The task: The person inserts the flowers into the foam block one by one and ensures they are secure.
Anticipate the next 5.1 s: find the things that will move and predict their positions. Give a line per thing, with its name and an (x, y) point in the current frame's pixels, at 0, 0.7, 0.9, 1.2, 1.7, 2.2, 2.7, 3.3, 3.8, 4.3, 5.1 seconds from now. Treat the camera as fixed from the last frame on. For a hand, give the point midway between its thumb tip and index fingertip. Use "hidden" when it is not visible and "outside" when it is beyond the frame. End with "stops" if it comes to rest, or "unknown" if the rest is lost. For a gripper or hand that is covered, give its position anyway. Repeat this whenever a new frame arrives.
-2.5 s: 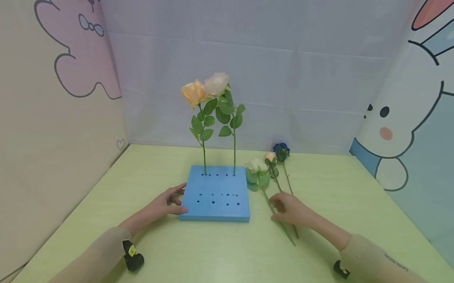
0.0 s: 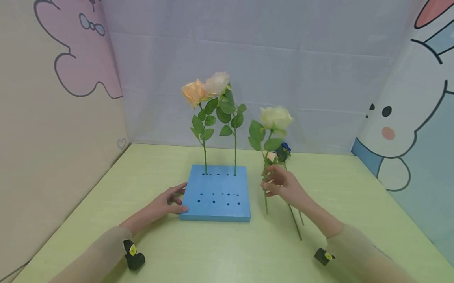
cream-white rose: (267, 151) (239, 143) (232, 142) (222, 141) (210, 141) (205, 143) (202, 146) (199, 147) (199, 150) stops
right hand: (261, 180) (234, 169) (226, 169) (217, 167) (204, 166) (200, 166) (197, 169) (195, 168) (195, 171) stops

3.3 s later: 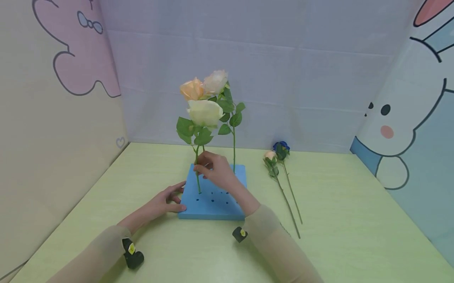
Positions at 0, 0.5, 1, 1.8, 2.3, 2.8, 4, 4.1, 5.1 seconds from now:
right hand: (194, 167) (194, 170) (193, 170) (194, 172) (195, 172) (195, 172) (195, 173) (195, 173) (211, 164)

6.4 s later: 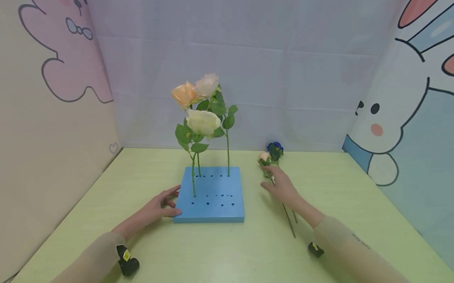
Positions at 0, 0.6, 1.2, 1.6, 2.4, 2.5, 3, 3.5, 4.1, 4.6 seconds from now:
small peach rose with dark stem: (273, 182) (273, 182) (268, 181) (265, 181) (254, 164) (253, 162) (246, 156) (238, 147) (223, 137) (218, 137)
right hand: (262, 175) (271, 184) (271, 190) (269, 188) (258, 174) (256, 174) (248, 169) (238, 162) (224, 152) (217, 152)

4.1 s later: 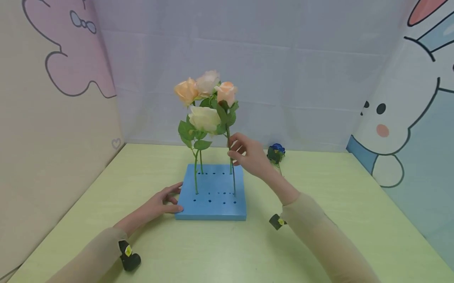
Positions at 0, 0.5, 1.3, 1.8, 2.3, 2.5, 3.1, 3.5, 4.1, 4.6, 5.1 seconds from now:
small peach rose with dark stem: (228, 134) (224, 133) (218, 136) (216, 138) (216, 142) (216, 142) (215, 145) stops
right hand: (227, 150) (219, 150) (215, 152) (212, 154) (212, 158) (212, 158) (212, 163) (212, 165) stops

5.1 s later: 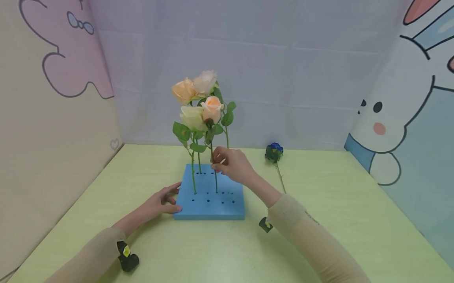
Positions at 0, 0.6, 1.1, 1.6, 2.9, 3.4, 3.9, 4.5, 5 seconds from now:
right hand: (211, 165) (211, 166) (209, 163) (216, 159) (270, 150) (278, 157) (276, 167) (279, 177) (279, 182)

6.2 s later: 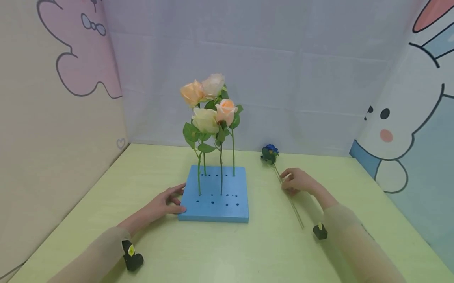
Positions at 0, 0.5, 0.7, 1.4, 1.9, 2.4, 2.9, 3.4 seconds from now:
blue rose: (279, 174) (274, 168) (271, 164) (265, 148) (259, 140) (257, 133) (244, 130) (239, 130)
right hand: (280, 182) (275, 179) (272, 175) (263, 164) (256, 159) (252, 155) (240, 152) (234, 152)

